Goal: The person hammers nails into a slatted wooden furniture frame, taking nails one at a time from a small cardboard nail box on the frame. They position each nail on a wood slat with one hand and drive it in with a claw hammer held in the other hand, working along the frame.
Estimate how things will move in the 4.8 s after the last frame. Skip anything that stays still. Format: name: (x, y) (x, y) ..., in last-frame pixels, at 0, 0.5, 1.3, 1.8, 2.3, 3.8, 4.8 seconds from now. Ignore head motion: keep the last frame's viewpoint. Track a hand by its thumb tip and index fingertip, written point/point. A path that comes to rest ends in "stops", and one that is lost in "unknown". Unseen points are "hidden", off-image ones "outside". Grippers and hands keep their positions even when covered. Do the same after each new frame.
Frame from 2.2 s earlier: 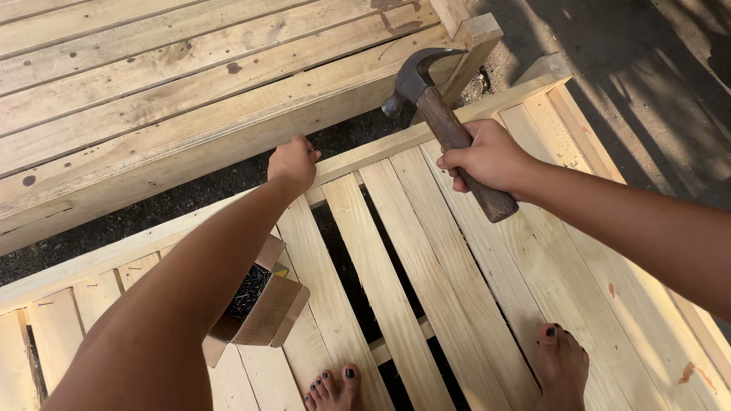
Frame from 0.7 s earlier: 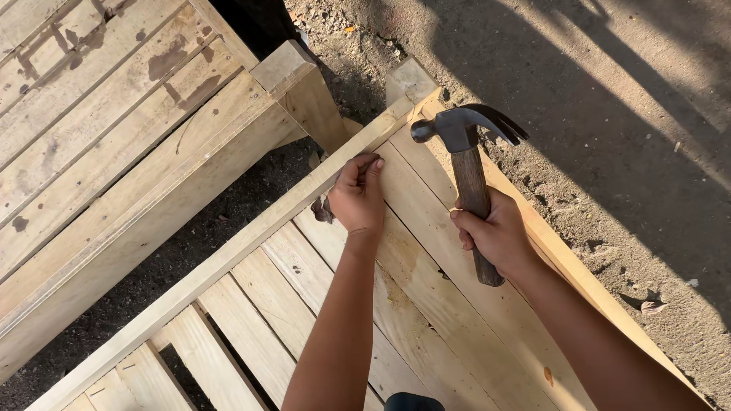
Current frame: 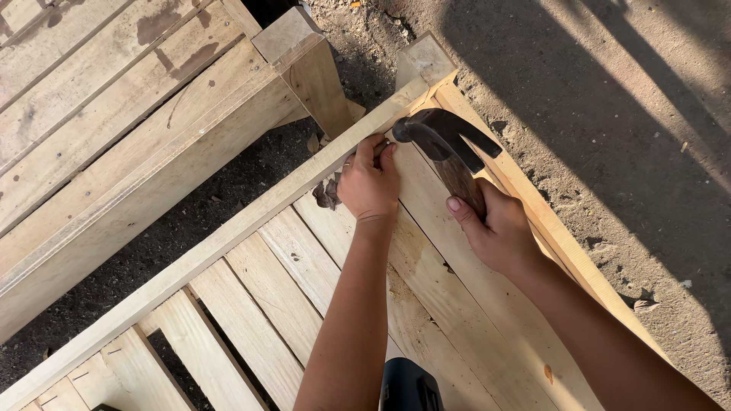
claw hammer with wooden handle: (455, 174) (444, 171) (444, 167) (455, 156) (446, 168) (209, 340) (261, 291)
left hand: (391, 143)/(381, 141) (390, 145)/(383, 137) (394, 143)/(384, 137) (358, 189)/(355, 178) (334, 189)/(339, 175) outside (177, 301)/(174, 295)
right hand: (447, 200)/(465, 210) (441, 197)/(464, 209) (443, 189)/(463, 198) (447, 182)/(465, 201) (438, 182)/(453, 204) (225, 358)/(262, 354) (274, 310)/(307, 310)

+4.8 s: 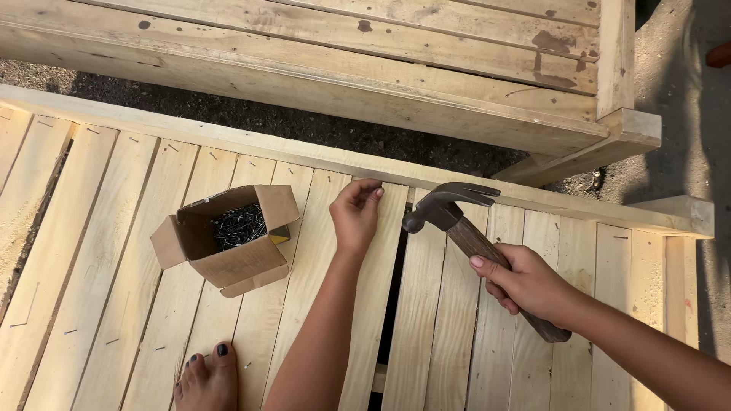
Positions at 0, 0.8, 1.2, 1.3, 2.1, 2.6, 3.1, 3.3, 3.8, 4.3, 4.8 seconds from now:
claw hammer with wooden handle: (471, 240) (453, 238) (438, 229) (428, 227) (432, 221) (407, 235) (464, 225) (472, 226) (489, 235) (500, 259) (491, 258)
left hand: (378, 188)/(377, 183) (386, 191)/(380, 181) (388, 194)/(371, 178) (388, 194)/(371, 179) (233, 227)/(244, 212) (258, 230)/(252, 220) (247, 232)/(248, 219) (251, 230)/(248, 220) (414, 204)/(413, 201) (420, 205)/(423, 201) (421, 213)/(427, 207)
right hand: (474, 260)/(489, 281) (445, 257)/(451, 270) (428, 245)/(439, 254) (423, 243)/(438, 256) (426, 232)/(432, 254) (405, 251)/(409, 270) (461, 239)/(456, 260) (471, 238)/(465, 258) (486, 246)/(479, 267) (495, 271)/(486, 288) (484, 271)/(480, 289)

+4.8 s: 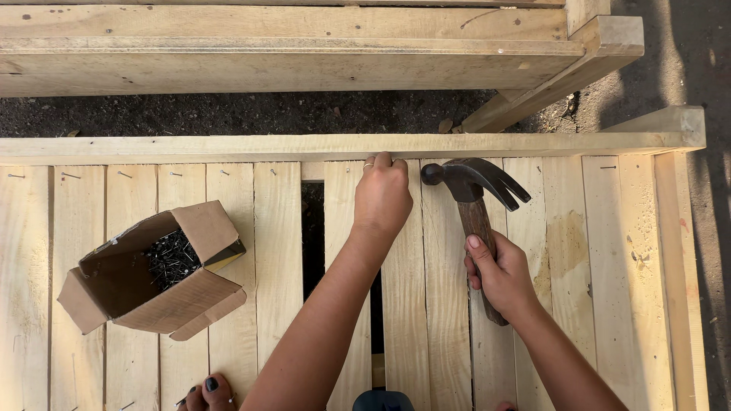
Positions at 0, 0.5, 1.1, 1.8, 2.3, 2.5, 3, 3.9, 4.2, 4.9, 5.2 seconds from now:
claw hammer with wooden handle: (475, 220) (475, 218) (463, 215) (446, 210) (466, 214) (445, 198) (391, 220) (425, 222) (440, 218) (494, 223) (496, 221)
small steel nail: hidden hidden hidden hidden hidden hidden hidden hidden hidden (421, 184) (403, 180)
left hand: (392, 185)/(397, 177) (401, 172)/(400, 164) (400, 169)/(397, 164) (401, 173)/(387, 165) (387, 177)/(372, 174) (316, 196)/(297, 202) (194, 248)/(207, 242) (169, 261)/(177, 248) (145, 268)/(142, 249) (418, 187)/(417, 181) (402, 184)/(403, 181)
right hand: (469, 237)/(468, 255) (470, 234)/(466, 252) (457, 230)/(455, 249) (442, 232)/(455, 249) (449, 230)/(456, 239) (440, 219)/(453, 242) (394, 235)/(393, 257) (425, 239)/(424, 258) (442, 235)/(436, 255) (490, 235)/(480, 254) (494, 231)/(478, 252)

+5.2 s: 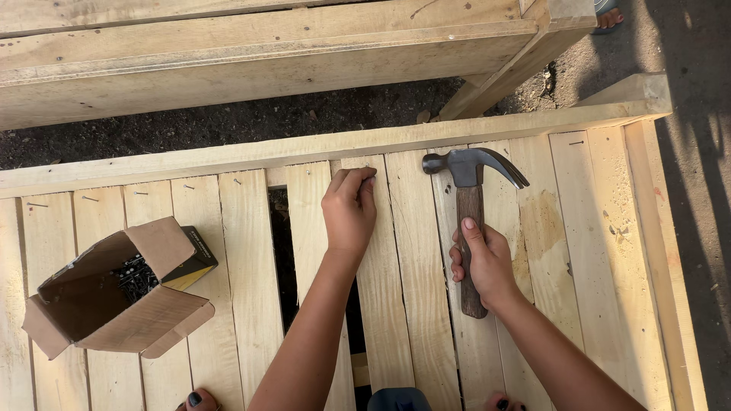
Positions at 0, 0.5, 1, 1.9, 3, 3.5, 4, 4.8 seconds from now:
claw hammer with wooden handle: (469, 209) (470, 209) (470, 209) (470, 207) (470, 207) (465, 205) (455, 206) (471, 200)
small steel nail: (372, 177) (386, 182) (394, 166) hidden (403, 164) (408, 160) (407, 155) (408, 154)
left hand: (371, 181)/(372, 177) (386, 185)/(382, 177) (394, 172)/(389, 170) (400, 155)/(399, 152) (404, 163)/(396, 154) (411, 165)/(398, 150) stops
right hand: (468, 218)/(456, 241) (469, 217)/(455, 241) (469, 216)/(456, 241) (469, 217)/(456, 241) (469, 216)/(456, 240) (457, 225)/(459, 244) (453, 223)/(463, 240) (462, 218)/(466, 238)

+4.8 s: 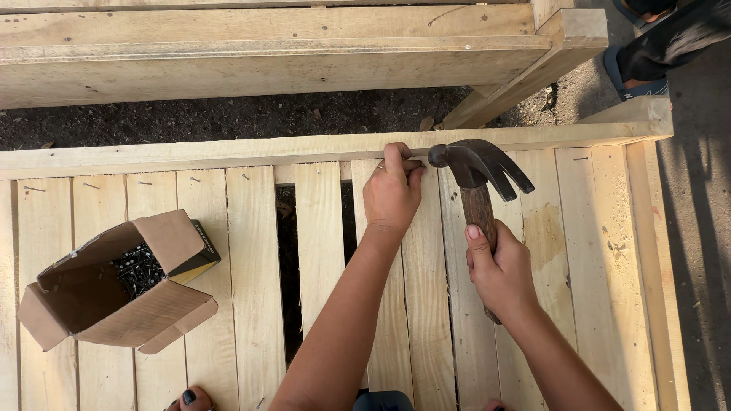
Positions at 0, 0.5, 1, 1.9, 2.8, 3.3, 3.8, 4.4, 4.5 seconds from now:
claw hammer with wooden handle: (477, 208) (471, 205) (471, 215) (480, 174) outside outside (696, 360) (665, 332) (665, 330)
small cardboard box of nails: (123, 281) (123, 281) (123, 281) (151, 267) (646, 295) (614, 280) (646, 287) stops
left hand: (420, 168)/(404, 155) (413, 173)/(407, 167) (407, 210)/(409, 191) (193, 235)/(211, 272) (559, 299)/(572, 275) (607, 314)/(615, 321) (579, 192)/(633, 196) (619, 187)/(642, 199) (616, 185)/(648, 199)
right hand: (468, 225)/(470, 245) (465, 226)/(470, 249) (459, 226)/(467, 242) (462, 232)/(470, 230) outside outside (650, 359)/(668, 367) (641, 349)/(646, 345) (638, 349)/(646, 348)

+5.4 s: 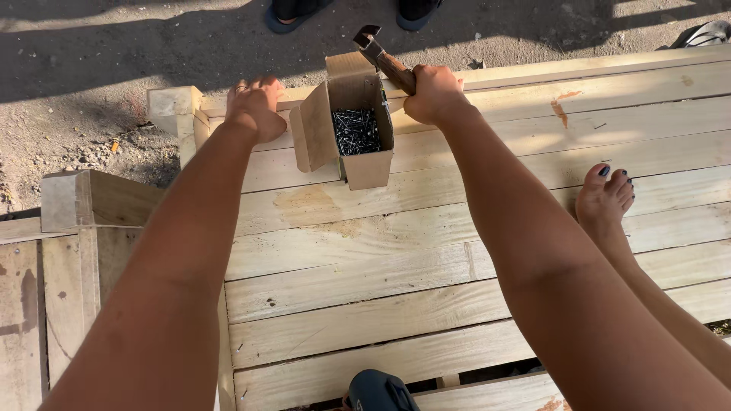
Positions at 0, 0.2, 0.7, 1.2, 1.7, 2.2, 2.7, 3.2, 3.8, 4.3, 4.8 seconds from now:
claw hammer with wooden handle: (397, 73) (406, 77) (427, 122) (544, 232) (633, 226) (640, 226) (577, 205) (583, 197) (505, 197) (427, 197) (396, 201)
small cardboard box of nails: (349, 126) (349, 126) (348, 123) (455, 232) (509, 259) (513, 260) (520, 261) stops
small steel nail: hidden hidden hidden hidden hidden hidden hidden hidden hidden (399, 234) (365, 221)
left hand: (276, 123)/(280, 88) (270, 113)/(277, 76) (355, 158)/(366, 127) (440, 215)/(444, 211) (474, 280)/(475, 252) (497, 251)/(501, 244) (493, 231)/(492, 216) (521, 223)/(525, 223) (462, 269)/(454, 171) (401, 238)/(397, 235) (367, 224)/(367, 219)
right hand: (417, 103)/(414, 90) (416, 99)/(414, 85) (412, 153)/(417, 157) (508, 260)/(509, 260) (592, 241)/(589, 244) (599, 232)/(598, 235) (548, 220)/(548, 224) (548, 210)/(546, 215) (465, 226)/(473, 214) (400, 222)/(409, 212) (372, 212)/(374, 212)

